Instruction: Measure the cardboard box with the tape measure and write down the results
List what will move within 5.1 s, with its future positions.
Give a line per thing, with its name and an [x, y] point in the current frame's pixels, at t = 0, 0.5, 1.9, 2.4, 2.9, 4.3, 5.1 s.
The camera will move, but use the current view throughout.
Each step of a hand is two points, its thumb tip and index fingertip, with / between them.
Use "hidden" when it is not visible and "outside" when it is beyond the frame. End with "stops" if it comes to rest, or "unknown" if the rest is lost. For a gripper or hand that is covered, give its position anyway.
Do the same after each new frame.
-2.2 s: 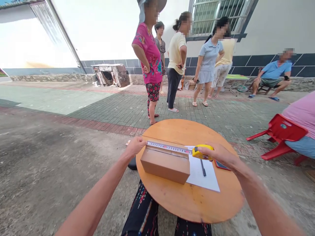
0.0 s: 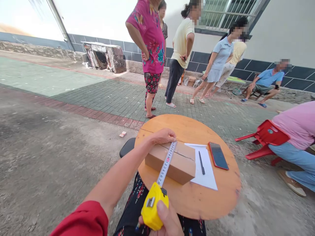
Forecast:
brown cardboard box: [171, 161] [171, 161] [172, 147] [172, 147] [172, 148] [172, 152] [172, 152]
yellow tape measure: [155, 206] [155, 205] hidden [211, 231] [200, 216] [182, 178] [179, 193]
left hand: [176, 140]/[175, 141] [177, 139]/[176, 143] [182, 136]/[177, 140] unknown
right hand: [161, 196]/[155, 189] [158, 203]/[161, 181] unknown

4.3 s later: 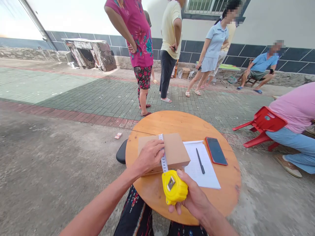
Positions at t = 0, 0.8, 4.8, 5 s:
yellow tape measure: [174, 187] [171, 207] [181, 226] [169, 172]
left hand: [162, 150]/[167, 148] [164, 152]/[168, 150] [147, 206]/[151, 194] [138, 191]/[138, 177]
right hand: [175, 169]/[165, 186] [167, 197]/[164, 184] [178, 234]/[177, 194] [170, 177]/[168, 156]

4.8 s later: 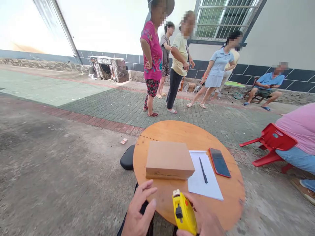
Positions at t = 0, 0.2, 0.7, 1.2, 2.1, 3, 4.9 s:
brown cardboard box: [169, 160] [169, 160] [169, 160] [158, 153] [155, 149] stops
yellow tape measure: [184, 213] [177, 167] [160, 144] stops
black pen: [203, 170] [203, 170] [203, 170] [203, 170] [222, 180] [216, 181] hidden
left hand: [154, 199]/[157, 190] [145, 187]/[146, 176] [147, 177]/[142, 168] [146, 161]/[140, 152] [181, 211]/[187, 201] [183, 199]/[189, 187] unknown
right hand: [180, 229]/[180, 194] [175, 176]/[173, 157] [192, 159]/[194, 153] [174, 166]/[176, 156] [223, 186]/[221, 190] [218, 193]/[218, 191] unknown

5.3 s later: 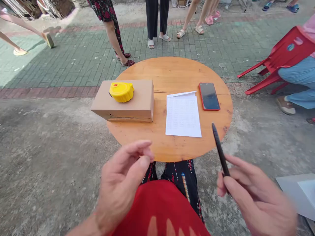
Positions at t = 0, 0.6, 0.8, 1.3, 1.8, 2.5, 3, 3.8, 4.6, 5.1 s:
black pen: [221, 154] [198, 183] [222, 163] [205, 136] [200, 133] [199, 132] [202, 131] [196, 133] stops
left hand: [142, 168]/[145, 156] [187, 158]/[189, 169] [186, 157]/[189, 155] [180, 145]/[184, 138] [179, 146]/[184, 137] stops
right hand: [231, 193]/[230, 176] [190, 179]/[184, 168] [208, 158]/[205, 149] [191, 130]/[189, 131] [187, 128]/[186, 130] [187, 127]/[185, 128] [189, 126]/[187, 127] [185, 127]/[182, 130] stops

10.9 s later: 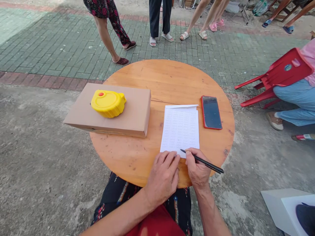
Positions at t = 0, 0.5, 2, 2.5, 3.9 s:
brown cardboard box: [110, 111] [110, 111] [110, 111] [110, 111] [118, 128]
yellow tape measure: [108, 104] [108, 104] [108, 104] [108, 104] [177, 131]
black pen: [202, 161] [206, 162] [191, 142] [191, 142] hidden
left hand: [176, 169]/[181, 157] [176, 169]/[182, 158] [175, 170]/[182, 159] [176, 173]/[181, 164] [73, 133]/[79, 120]
right hand: [188, 151]/[185, 153] [195, 149]/[194, 146] [206, 160]/[200, 151] [206, 160]/[200, 152] [189, 125]/[179, 119]

